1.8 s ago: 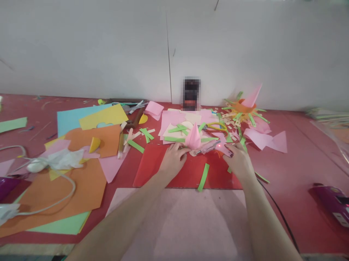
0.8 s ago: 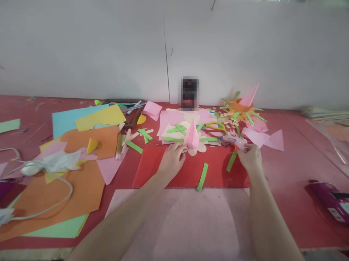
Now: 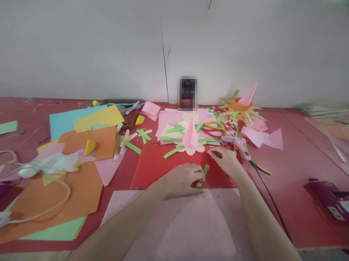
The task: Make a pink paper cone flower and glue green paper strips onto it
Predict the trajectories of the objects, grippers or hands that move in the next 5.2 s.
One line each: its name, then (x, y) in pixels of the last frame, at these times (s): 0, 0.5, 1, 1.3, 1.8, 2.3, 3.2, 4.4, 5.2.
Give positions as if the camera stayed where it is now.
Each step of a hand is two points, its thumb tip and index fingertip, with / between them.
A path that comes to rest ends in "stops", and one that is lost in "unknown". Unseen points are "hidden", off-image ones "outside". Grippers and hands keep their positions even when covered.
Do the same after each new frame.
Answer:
green paper strip: (203, 176) (203, 173) (199, 156) (199, 155) (199, 153) (196, 148) (195, 156) (192, 162) (192, 162)
left hand: (204, 191)/(201, 187) (197, 162)/(195, 168) (188, 148)/(186, 154) (188, 147)/(185, 154) (189, 150)/(187, 153) (186, 154)/(187, 155) (198, 170)/(192, 172) (187, 155)/(188, 153) (189, 157)/(191, 151)
right hand: (211, 152)/(208, 153) (212, 149)/(212, 155) (206, 161)/(200, 152) (205, 166)/(199, 153) (208, 154)/(207, 153) (209, 146)/(206, 154) (195, 151)/(197, 152) (196, 150)/(197, 154) (198, 149)/(196, 156)

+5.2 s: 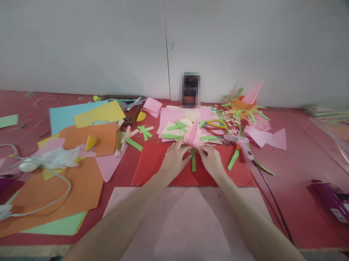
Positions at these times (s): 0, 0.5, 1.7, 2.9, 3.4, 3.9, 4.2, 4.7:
left hand: (190, 155)/(192, 149) (194, 160)/(195, 152) (192, 157)/(192, 156) (184, 149)/(186, 150) (172, 125)/(173, 124) (175, 127)/(174, 126) (174, 128)/(174, 126) (171, 125)/(171, 126)
right hand: (199, 148)/(197, 154) (199, 148)/(196, 154) (199, 148)/(197, 154) (199, 147)/(197, 153) (210, 142)/(211, 151) (233, 141)/(230, 165) (231, 142)/(228, 167) (232, 150)/(226, 161)

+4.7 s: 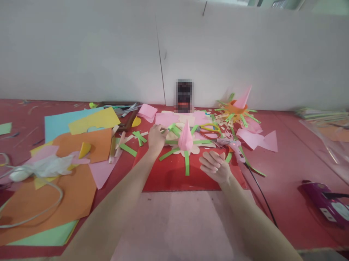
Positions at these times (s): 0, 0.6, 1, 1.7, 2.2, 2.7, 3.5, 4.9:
pink paper cone flower: (186, 139) (186, 139) (186, 139) (186, 139) (186, 139) (186, 139) (186, 139) (183, 132)
green paper strip: (171, 128) (187, 140) (195, 143) (196, 143) (195, 144) (195, 145) (192, 156) (193, 152)
left hand: (166, 130)/(166, 131) (180, 147)/(179, 148) (187, 153)/(186, 154) (187, 153)/(187, 154) (188, 153)/(186, 154) (188, 153)/(187, 154) (192, 157)/(191, 158) (185, 115)/(185, 115)
right hand: (222, 154)/(219, 165) (215, 149)/(213, 157) (215, 143)/(213, 151) (212, 146)/(212, 153) (205, 150)/(206, 156) (206, 149)/(207, 155) (202, 150)/(205, 152) (205, 149)/(206, 152)

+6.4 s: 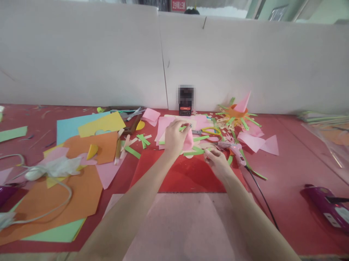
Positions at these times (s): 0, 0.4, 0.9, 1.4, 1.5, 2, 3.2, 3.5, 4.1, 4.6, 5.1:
pink hot glue gun: (235, 149) (235, 149) (235, 149) (235, 149) (235, 149) (235, 149) (241, 141) (229, 142) (214, 143) (202, 146) (220, 142)
green paper strip: (194, 153) (193, 155) (188, 161) (182, 162) stops
left hand: (188, 127)/(189, 125) (187, 129)/(188, 127) (186, 127)/(186, 126) (178, 148)/(181, 146) (178, 148)/(182, 146) (179, 149)/(182, 147) (179, 150)/(183, 148) (180, 150)/(184, 149) (194, 162)/(200, 156) (198, 167)/(202, 160) (202, 178)/(207, 179)
right hand: (205, 151)/(208, 155) (204, 153)/(207, 157) (198, 157)/(199, 159) (188, 163)/(187, 156) (191, 161)/(190, 154) (245, 147)/(245, 145) (231, 147)/(243, 147) (223, 148)/(231, 149) (208, 151)/(216, 146) (201, 156)/(205, 152) (214, 149)/(223, 144)

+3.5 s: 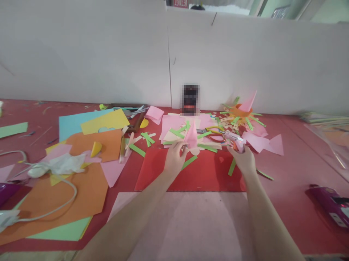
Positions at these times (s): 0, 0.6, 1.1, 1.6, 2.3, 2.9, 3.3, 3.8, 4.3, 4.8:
pink hot glue gun: (236, 141) (221, 141) (210, 144) (226, 140) (217, 145) (218, 145) (218, 144) (230, 140) (243, 145) (246, 149)
green paper strip: (189, 162) (189, 162) (189, 162) (189, 162) (189, 162) (189, 162) (189, 162) (189, 162) (194, 159) (196, 158)
left hand: (186, 148)/(190, 147) (200, 160)/(206, 155) (204, 165)/(207, 158) (208, 177)/(213, 178) (186, 145)/(186, 160) (188, 145)/(188, 161) (187, 146)/(187, 161) (187, 146)/(188, 161) (193, 155)/(190, 156) (196, 159)/(193, 161)
right hand: (228, 146)/(235, 148) (214, 150)/(221, 145) (207, 155)/(211, 151) (219, 148)/(228, 143) (218, 153)/(220, 147) (219, 152)/(220, 145) (219, 150)/(221, 142) (227, 147)/(235, 140) (239, 146)/(241, 144) (202, 158)/(200, 157)

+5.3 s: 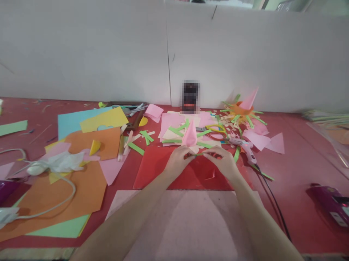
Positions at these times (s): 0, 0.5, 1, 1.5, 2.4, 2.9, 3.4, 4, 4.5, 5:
green paper strip: (200, 154) (210, 140) (199, 152) (199, 152) (199, 155) stops
left hand: (195, 157)/(195, 158) (184, 148)/(186, 147) (186, 152)/(190, 150) (187, 153)/(191, 150) (190, 155)/(194, 149) (194, 157)/(194, 151) (194, 157)/(194, 150) (189, 153)/(192, 149) stops
right hand: (205, 155)/(204, 154) (220, 145)/(219, 144) (209, 155)/(206, 156) (207, 157)/(206, 160) (206, 159)/(205, 162) (206, 160)/(205, 163) (204, 158)/(204, 160) (202, 155)/(194, 150) (206, 155)/(195, 150) (207, 156)/(196, 147)

